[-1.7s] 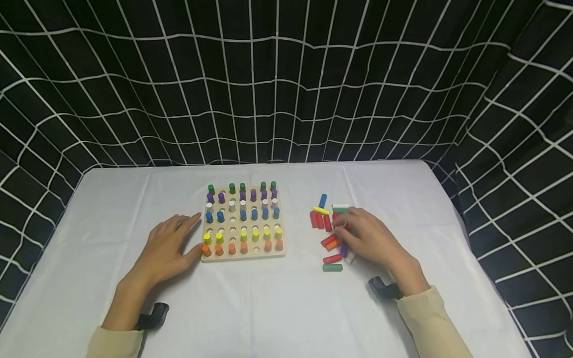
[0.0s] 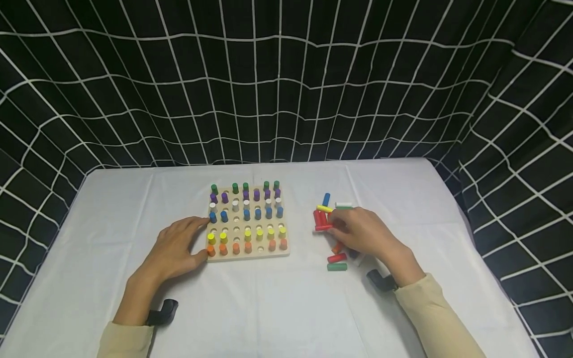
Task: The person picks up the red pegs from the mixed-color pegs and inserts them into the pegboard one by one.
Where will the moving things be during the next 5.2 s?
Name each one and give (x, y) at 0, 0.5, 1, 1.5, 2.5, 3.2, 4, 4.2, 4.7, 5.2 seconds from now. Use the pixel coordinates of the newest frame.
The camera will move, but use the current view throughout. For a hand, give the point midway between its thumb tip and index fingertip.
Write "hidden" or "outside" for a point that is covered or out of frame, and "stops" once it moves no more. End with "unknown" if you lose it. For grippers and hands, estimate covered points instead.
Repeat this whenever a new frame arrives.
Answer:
red peg: (323, 228) (318, 227) (302, 220) (282, 219) (249, 219) hidden hidden hidden (212, 227) (212, 227)
right hand: (337, 224) (330, 219) (315, 213) (294, 214) (264, 216) (240, 221) (228, 223) (228, 224) (234, 221) (261, 220)

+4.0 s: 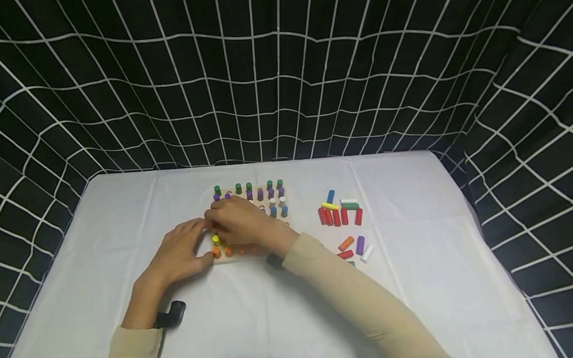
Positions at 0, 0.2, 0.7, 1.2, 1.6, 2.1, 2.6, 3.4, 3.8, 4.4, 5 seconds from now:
red peg: (346, 255) (346, 255) (346, 255) (346, 255) (346, 255) (346, 255) (346, 255) (344, 256) (344, 254) (346, 251) (339, 244)
right hand: (232, 224) (232, 225) (238, 222) (265, 220) (296, 218) (327, 225) (347, 240) (357, 249) (356, 248) (356, 246) (349, 239)

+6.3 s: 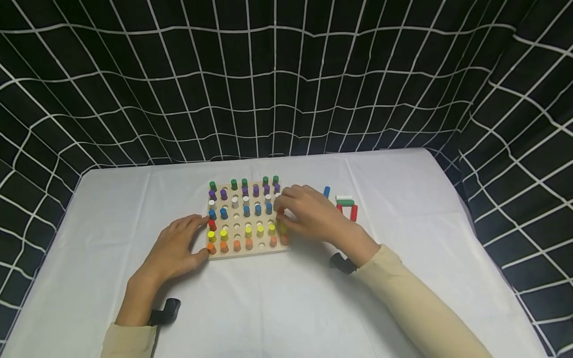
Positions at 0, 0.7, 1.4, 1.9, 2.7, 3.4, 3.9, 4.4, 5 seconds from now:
red peg: (280, 214) (257, 217) (236, 218) hidden hidden (224, 224) stops
right hand: (292, 213) (270, 213) (251, 216) (238, 218) (237, 219) (251, 218) (282, 214) (316, 208) (328, 209)

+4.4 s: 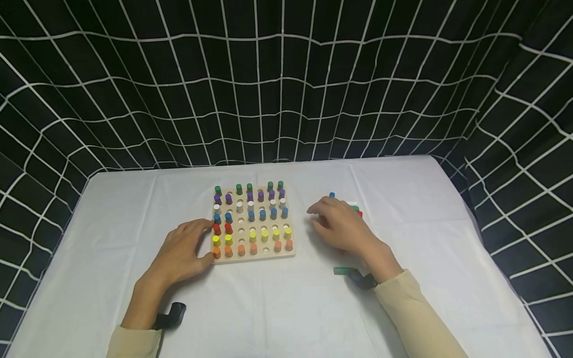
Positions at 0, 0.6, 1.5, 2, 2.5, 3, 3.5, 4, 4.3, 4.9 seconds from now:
red peg: hidden (323, 215) (322, 219) (321, 219) (310, 217) (292, 221) (272, 220) hidden hidden hidden
right hand: (320, 213) (332, 214) (338, 217) (332, 212) (320, 213) (304, 215) (285, 215) (269, 218) (261, 219) (255, 222)

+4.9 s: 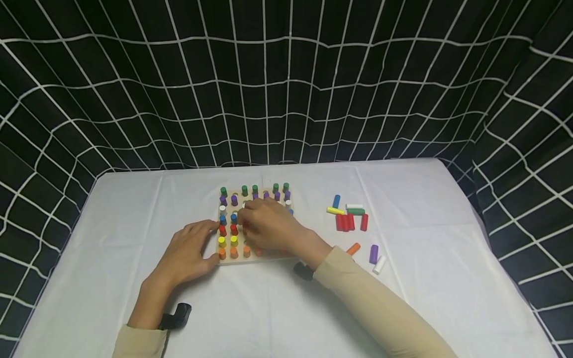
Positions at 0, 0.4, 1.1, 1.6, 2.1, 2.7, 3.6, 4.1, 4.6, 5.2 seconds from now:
right hand: (261, 223) (263, 223) (282, 223) (297, 224) (315, 223) (333, 224) (354, 224) (351, 224) (354, 224) (351, 218)

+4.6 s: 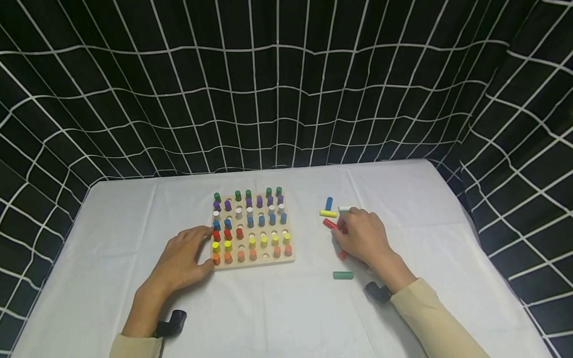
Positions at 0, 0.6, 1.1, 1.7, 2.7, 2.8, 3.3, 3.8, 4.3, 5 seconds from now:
red peg: (330, 225) (332, 225) (329, 227) (321, 227) (288, 225) (284, 224) hidden hidden hidden (251, 232)
right hand: (346, 225) (343, 219) (338, 219) (331, 220) (298, 218) (296, 218) (278, 221) (268, 223) stops

